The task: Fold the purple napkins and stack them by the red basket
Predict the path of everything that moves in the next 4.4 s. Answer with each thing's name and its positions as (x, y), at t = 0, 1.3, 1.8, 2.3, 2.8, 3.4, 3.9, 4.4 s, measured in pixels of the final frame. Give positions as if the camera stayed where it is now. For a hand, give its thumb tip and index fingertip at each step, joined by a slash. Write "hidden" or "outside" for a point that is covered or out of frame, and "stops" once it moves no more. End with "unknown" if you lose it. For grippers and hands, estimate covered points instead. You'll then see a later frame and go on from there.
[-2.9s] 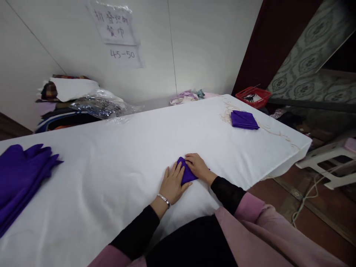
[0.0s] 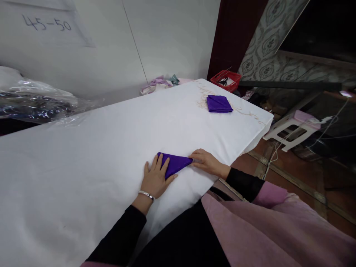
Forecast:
purple napkin folded into a triangle: (169, 166) (168, 166) (163, 167) stops
left hand: (175, 174)/(169, 158) (175, 172)/(169, 159) (184, 167)/(181, 155) (183, 161)/(182, 158) (183, 163)/(183, 157) (183, 165)/(183, 157) (183, 164)/(183, 156) (181, 167)/(182, 158)

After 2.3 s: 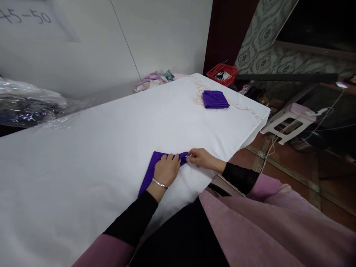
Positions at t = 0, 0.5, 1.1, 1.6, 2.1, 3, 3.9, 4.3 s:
purple napkin folded into a triangle: (159, 166) (158, 166) (158, 166) (158, 165) (157, 166) (160, 168) (157, 177) (156, 164)
left hand: (179, 160)/(178, 157) (179, 162)/(179, 156) (179, 164)/(180, 156) (179, 163)/(179, 155) (177, 166)/(178, 157) (160, 177)/(158, 168) (158, 177)/(161, 163) (148, 161)/(150, 157)
right hand: (187, 160)/(187, 159) (188, 156)/(190, 160) (186, 157)/(190, 160) (184, 159)/(185, 158) (188, 160)/(186, 159) (173, 179)/(168, 160) (171, 174)/(159, 164) (167, 162)/(165, 157)

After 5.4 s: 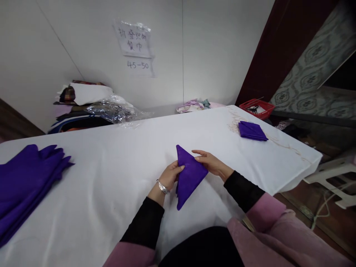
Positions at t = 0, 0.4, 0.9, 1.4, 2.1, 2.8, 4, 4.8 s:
purple napkin folded into a triangle: (189, 174) (196, 172) (198, 175) (201, 171) (201, 170) (201, 171) (198, 172) (203, 171)
left hand: (187, 166)/(188, 163) (193, 179)/(190, 167) (181, 182)/(182, 181) (186, 191)/(187, 188) (181, 188)/(183, 186) (178, 190)/(180, 187) (201, 191)/(190, 188) (206, 184)/(202, 168)
right hand: (195, 159)/(192, 152) (199, 163)/(198, 159) (204, 166)/(198, 160) (195, 188)/(188, 183) (191, 189)/(184, 184) (190, 200)/(183, 185) (194, 177)/(196, 162) (204, 150)/(199, 146)

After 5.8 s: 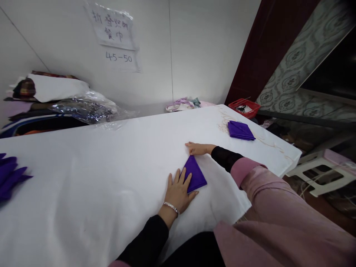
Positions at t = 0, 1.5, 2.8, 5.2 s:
purple napkin folded into a triangle: (193, 175) (193, 175) (187, 178) (238, 139)
right hand: (191, 155)/(190, 158) (198, 157)/(198, 152) (193, 179)/(187, 174) (239, 145)/(244, 140)

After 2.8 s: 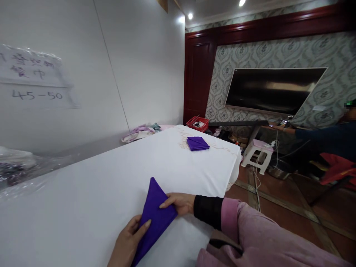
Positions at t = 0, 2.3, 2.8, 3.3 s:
purple napkin folded into a triangle: (155, 215) (198, 152) stops
right hand: (161, 212)/(155, 210) (200, 157)/(203, 151) (202, 159)/(200, 153) (196, 165)/(195, 156)

